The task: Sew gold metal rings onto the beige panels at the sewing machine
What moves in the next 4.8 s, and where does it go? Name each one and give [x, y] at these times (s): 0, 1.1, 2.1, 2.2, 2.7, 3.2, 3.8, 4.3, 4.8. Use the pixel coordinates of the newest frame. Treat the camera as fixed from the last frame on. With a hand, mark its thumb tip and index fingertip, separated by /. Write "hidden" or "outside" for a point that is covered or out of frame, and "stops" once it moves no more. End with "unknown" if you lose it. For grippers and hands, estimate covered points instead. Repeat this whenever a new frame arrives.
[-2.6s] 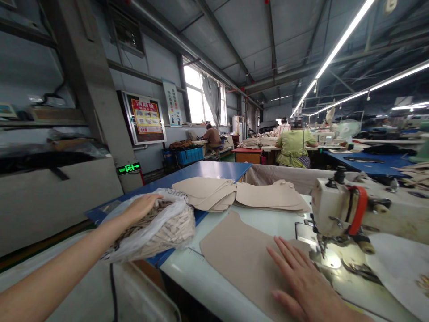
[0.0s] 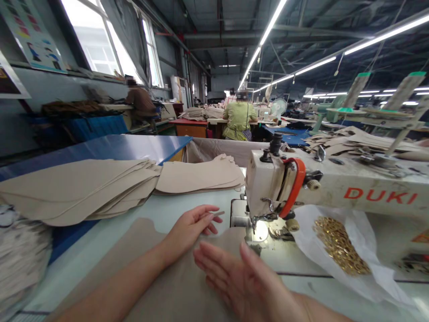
small beige fabric tab: [217, 214] [215, 218] [237, 235] [237, 235] [236, 235] [237, 241] [236, 239] [239, 243] [237, 245]
gold metal ring: hidden hidden hidden hidden [317, 220] [269, 250] [242, 242] [243, 241] [240, 245]
left hand: [217, 214]/[220, 211] [213, 217]/[213, 218] [239, 236]/[231, 243] [239, 236]/[232, 242] [238, 239]/[233, 243] [235, 246]/[233, 247] [233, 242]/[232, 249] [238, 246]/[236, 255] [241, 242]/[238, 242]
right hand: [230, 255]/[200, 246] [247, 225]/[206, 251] [319, 225]/[313, 228] [319, 225]/[312, 228] [320, 225]/[312, 222] [272, 257]/[270, 260] [240, 245]/[242, 244] [243, 241]/[242, 241] [241, 248]/[243, 248]

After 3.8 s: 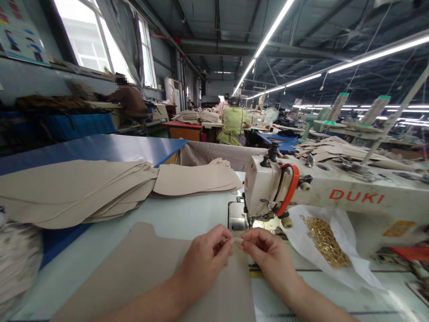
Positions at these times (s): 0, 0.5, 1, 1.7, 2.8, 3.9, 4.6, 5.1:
beige panel: [164, 273] [164, 273] [164, 273] [164, 273] [164, 273] [164, 273] [164, 273] [179, 294]
small beige fabric tab: [236, 239] [239, 243] [238, 244] [236, 249] [240, 247] [239, 248] [241, 250] [245, 239]
gold metal ring: [242, 241] [242, 240] [240, 244] [240, 249] [242, 247] [243, 248] [247, 254] hidden
left hand: [234, 241]/[232, 248] [238, 245]/[236, 254] [241, 241]/[238, 242] [243, 250]/[237, 249] [242, 250]/[236, 244] [240, 249]/[240, 252] [233, 251]/[240, 242] [241, 246]/[245, 253]
right hand: [241, 243]/[242, 243] [242, 240]/[242, 240] [242, 246]/[243, 247] [240, 248]/[242, 249] [245, 248]/[249, 255] [248, 251]/[244, 256] [261, 263]/[261, 267] [245, 249]/[250, 252]

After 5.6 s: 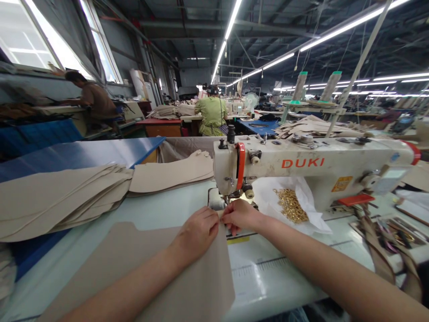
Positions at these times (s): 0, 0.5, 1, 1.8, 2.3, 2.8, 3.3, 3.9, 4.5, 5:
beige panel: [153, 267] [154, 267] [153, 261] [155, 258] [156, 255] [155, 257] [152, 261] [152, 263] [171, 238] [173, 235]
small beige fabric tab: [221, 216] [221, 217] [222, 220] [223, 217] [222, 218] [223, 217] [221, 216] [222, 215] [228, 205] [229, 205]
left hand: [218, 221]/[220, 229] [216, 221]/[220, 229] [217, 221]/[220, 228] [220, 219]/[223, 227] [220, 220]/[223, 226] [221, 219]/[223, 226] [220, 220]/[223, 226] [220, 221]/[223, 226] [227, 207]/[230, 211] [226, 206]/[230, 209]
right hand: [223, 222]/[224, 224] [236, 250]/[231, 246] [223, 247]/[227, 249] [224, 245]/[227, 249] [224, 245]/[227, 249] [225, 244]/[227, 248] [223, 235]/[223, 236] [224, 238]/[226, 237] [231, 224]/[230, 222] [232, 219]/[229, 218]

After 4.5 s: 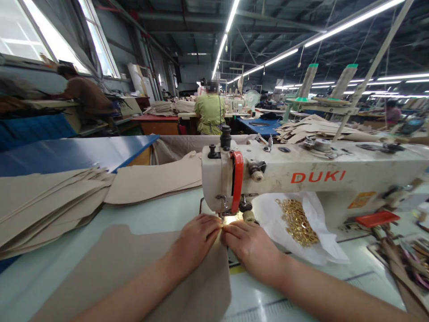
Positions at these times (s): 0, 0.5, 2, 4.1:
left hand: [221, 227]/[225, 231] [220, 224]/[225, 228] [218, 236]/[227, 230] unknown
right hand: [225, 248]/[224, 244] [227, 241]/[224, 240] [224, 255]/[225, 255] [216, 286]/[199, 270]

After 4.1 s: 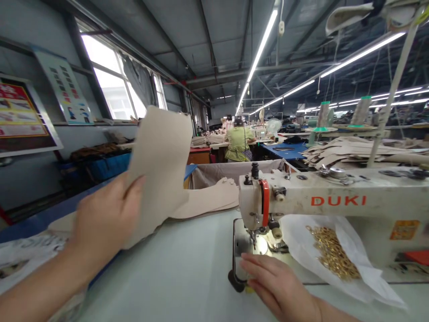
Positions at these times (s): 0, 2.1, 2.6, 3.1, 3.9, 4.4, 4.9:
small beige fabric tab: hidden hidden hidden hidden hidden outside [5, 257]
right hand: [255, 283]/[241, 268] [255, 297]/[240, 273] unknown

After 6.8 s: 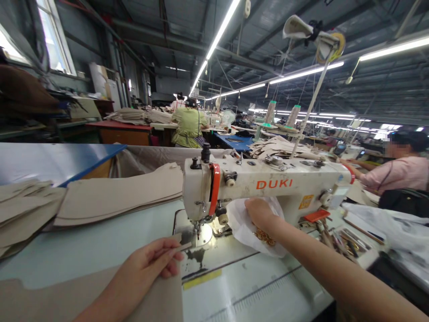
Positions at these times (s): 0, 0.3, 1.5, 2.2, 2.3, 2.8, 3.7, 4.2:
small beige fabric tab: [184, 247] [184, 247] [185, 258] [189, 255] [189, 254] [188, 254] stops
gold metal ring: hidden [249, 205] [193, 255] [193, 254] [193, 254] [191, 256] stops
left hand: [180, 249]/[182, 248] [179, 249]/[182, 249] [183, 261]/[182, 264] [184, 260]/[185, 267] [184, 261]/[185, 268] [183, 261]/[185, 271] [181, 260]/[181, 270] [184, 256]/[183, 264]
right hand: [241, 209]/[242, 202] [254, 209]/[248, 211] [193, 259]/[193, 253] [196, 258]/[191, 250] [196, 256]/[190, 250] [196, 254]/[189, 251] [194, 255]/[186, 252] [195, 261]/[182, 249]

